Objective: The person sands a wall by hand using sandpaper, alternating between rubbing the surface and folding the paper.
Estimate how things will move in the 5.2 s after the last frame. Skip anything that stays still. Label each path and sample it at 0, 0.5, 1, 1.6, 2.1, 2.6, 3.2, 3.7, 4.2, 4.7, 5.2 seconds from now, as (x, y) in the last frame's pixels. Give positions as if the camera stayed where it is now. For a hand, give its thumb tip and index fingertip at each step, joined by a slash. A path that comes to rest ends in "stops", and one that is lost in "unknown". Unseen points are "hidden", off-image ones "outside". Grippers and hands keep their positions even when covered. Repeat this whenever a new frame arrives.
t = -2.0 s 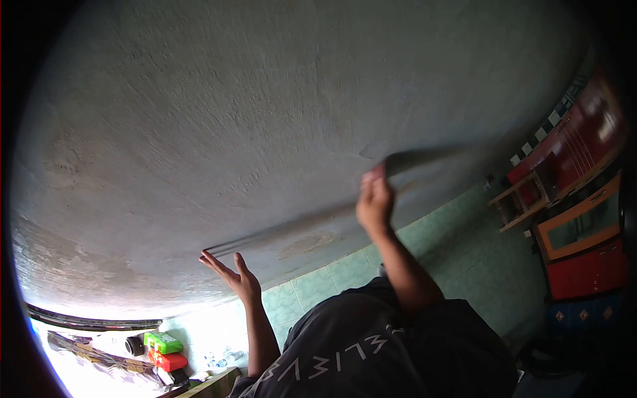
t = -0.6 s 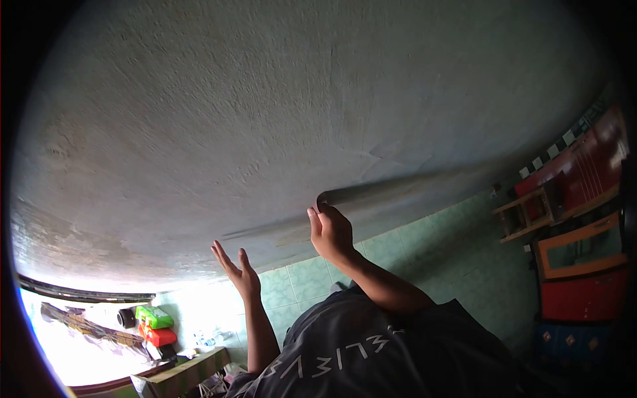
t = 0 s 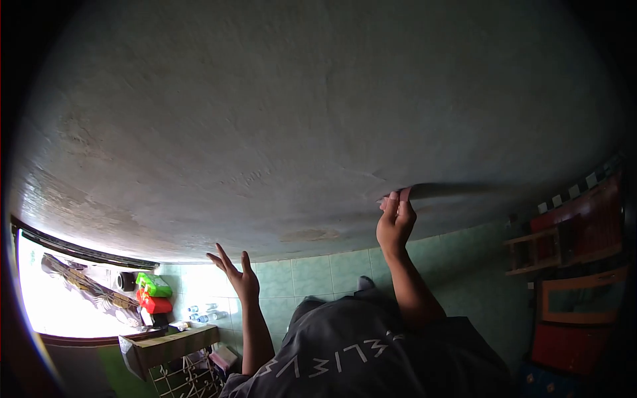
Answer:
reddish sandpaper sheet: (399, 196) (324, 209) (277, 214) (276, 215) (261, 213) (258, 216) (258, 216) (270, 218) (221, 221) (192, 221) (182, 222)
left hand: (243, 252)/(216, 243) (175, 240)/(152, 237) (149, 236)/(132, 231) (154, 240)/(136, 232) (162, 245)/(142, 231) (159, 246)/(142, 233) (154, 242)/(140, 231) (158, 260)/(143, 250) (116, 235)/(103, 234) (127, 233)/(107, 229) (131, 237)/(111, 229)
right hand: (391, 192)/(389, 191) (318, 207)/(327, 195) (268, 213)/(273, 207) (270, 211)/(282, 199) (252, 208)/(262, 197) (253, 212)/(262, 199) (250, 214)/(255, 211) (264, 211)/(264, 210) (216, 219)/(218, 217) (188, 216)/(192, 212) (178, 218)/(183, 212)

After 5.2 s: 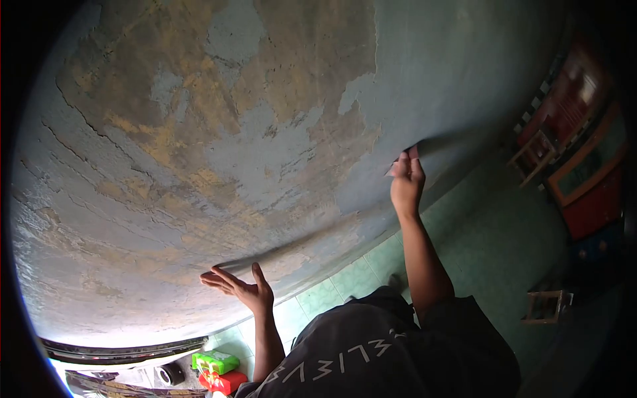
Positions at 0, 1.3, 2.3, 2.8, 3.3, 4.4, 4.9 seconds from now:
reddish sandpaper sheet: (404, 159) (459, 110) (474, 104) (464, 115) (480, 109) (517, 92) (520, 90)
left hand: (256, 263)/(209, 267) (262, 252)/(216, 263) (391, 172)/(352, 177) (387, 174)/(344, 183) (387, 182)/(350, 187) (476, 115)/(456, 110) unknown
right hand: (403, 154)/(396, 152) (453, 111)/(445, 115) (473, 109)/(474, 100) (462, 121)/(466, 116) (475, 113)/(477, 105) (515, 92)/(512, 92) (519, 90)/(515, 92)

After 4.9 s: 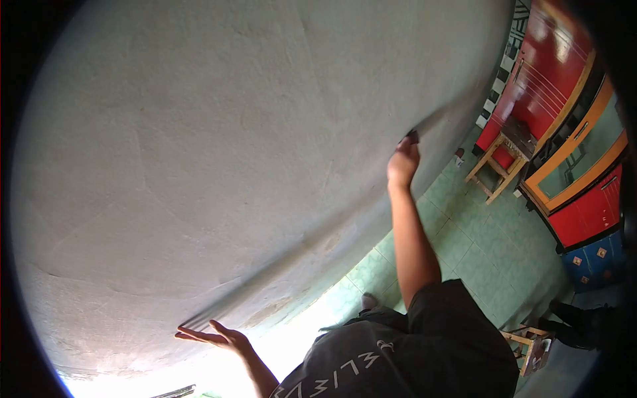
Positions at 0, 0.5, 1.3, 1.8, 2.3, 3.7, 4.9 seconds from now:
reddish sandpaper sheet: (409, 138) (412, 137) (328, 247) (400, 189) (409, 132) (412, 134) (458, 93)
right hand: (405, 139)/(397, 148) (407, 140)/(401, 143) (325, 252)/(327, 238) (393, 194)/(402, 177) (401, 141)/(406, 125) (411, 140)/(412, 137) (458, 92)/(452, 92)

